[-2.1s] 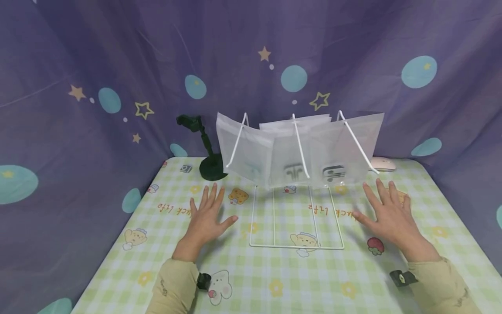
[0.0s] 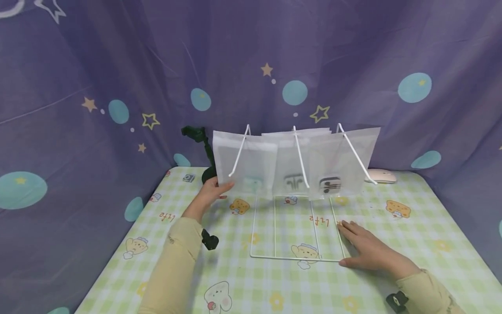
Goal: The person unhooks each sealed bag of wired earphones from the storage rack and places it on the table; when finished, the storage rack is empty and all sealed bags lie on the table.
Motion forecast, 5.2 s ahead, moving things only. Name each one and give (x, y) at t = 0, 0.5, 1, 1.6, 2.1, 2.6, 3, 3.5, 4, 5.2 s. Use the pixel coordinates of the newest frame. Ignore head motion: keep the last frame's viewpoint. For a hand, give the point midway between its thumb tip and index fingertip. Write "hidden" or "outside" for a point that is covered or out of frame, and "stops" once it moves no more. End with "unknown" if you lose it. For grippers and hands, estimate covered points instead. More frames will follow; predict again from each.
sealed bag with light blue earphones: (245, 165) (243, 170) (242, 176) (238, 191) (235, 202) (224, 213) (174, 194) (187, 200) (212, 216) (226, 224)
left hand: (227, 181) (225, 191) (223, 197) (219, 212) (215, 223) (202, 234) (170, 222) (169, 224) (188, 229) (202, 231)

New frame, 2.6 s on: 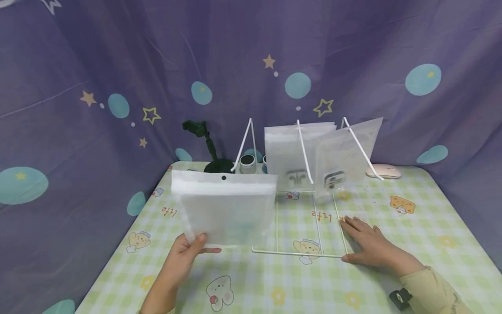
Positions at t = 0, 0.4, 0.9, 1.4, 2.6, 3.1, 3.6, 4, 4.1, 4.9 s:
sealed bag with light blue earphones: (226, 209) (175, 190) (188, 196) (214, 212) (227, 219) stops
left hand: (204, 230) (171, 219) (171, 220) (190, 225) (204, 226) (201, 229) (197, 220) (235, 204) (242, 200) (263, 179)

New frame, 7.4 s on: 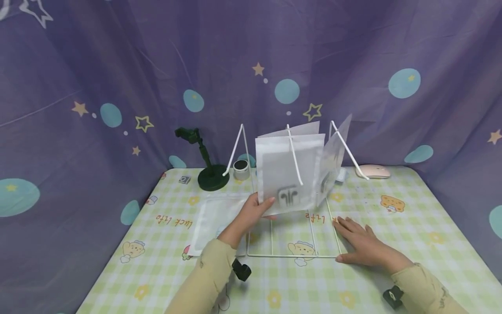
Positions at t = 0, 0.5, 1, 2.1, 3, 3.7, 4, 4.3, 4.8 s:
sealed bag with dark earphones: (289, 174) (290, 187) (291, 203) (274, 217) (157, 181) (153, 204) (159, 214) (163, 224) (167, 224)
left hand: (271, 197) (267, 207) (265, 223) (246, 239) (156, 213) (134, 228) (136, 231) (138, 235) (144, 234)

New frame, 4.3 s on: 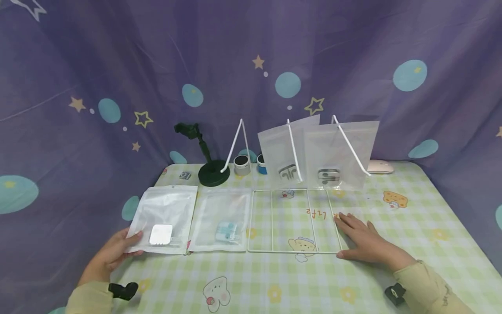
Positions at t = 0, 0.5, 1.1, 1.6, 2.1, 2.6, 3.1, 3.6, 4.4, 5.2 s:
left hand: (139, 231) (145, 230) (141, 225) (162, 220) (223, 226) (250, 237) (252, 236) unknown

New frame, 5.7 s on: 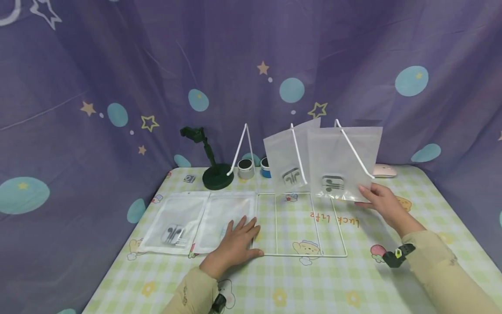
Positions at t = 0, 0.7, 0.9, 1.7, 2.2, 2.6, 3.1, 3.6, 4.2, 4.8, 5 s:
sealed bag with dark earphones: (343, 164) (347, 173) (349, 177) (364, 200) (374, 209) (403, 197) (444, 166) (396, 193) (374, 218) (370, 223) (371, 223)
right hand: (350, 187) (356, 196) (359, 200) (375, 220) (386, 226) (403, 221) (436, 208) (414, 223) (400, 234) (394, 236) (396, 233)

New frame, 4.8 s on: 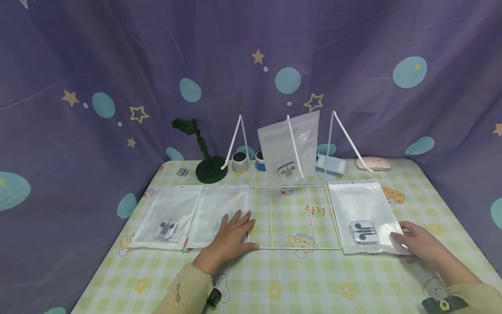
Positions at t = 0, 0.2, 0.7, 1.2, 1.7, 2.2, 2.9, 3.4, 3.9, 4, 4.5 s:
sealed bag with dark earphones: (290, 148) (290, 148) (290, 148) (290, 148) (290, 148) (290, 148) (290, 153) (291, 153) (293, 157) (293, 159) (296, 167)
right hand: (388, 229) (389, 226) (392, 215) (357, 193) (326, 175) (313, 168) (305, 172) (301, 179) (301, 183) (302, 184) (309, 190)

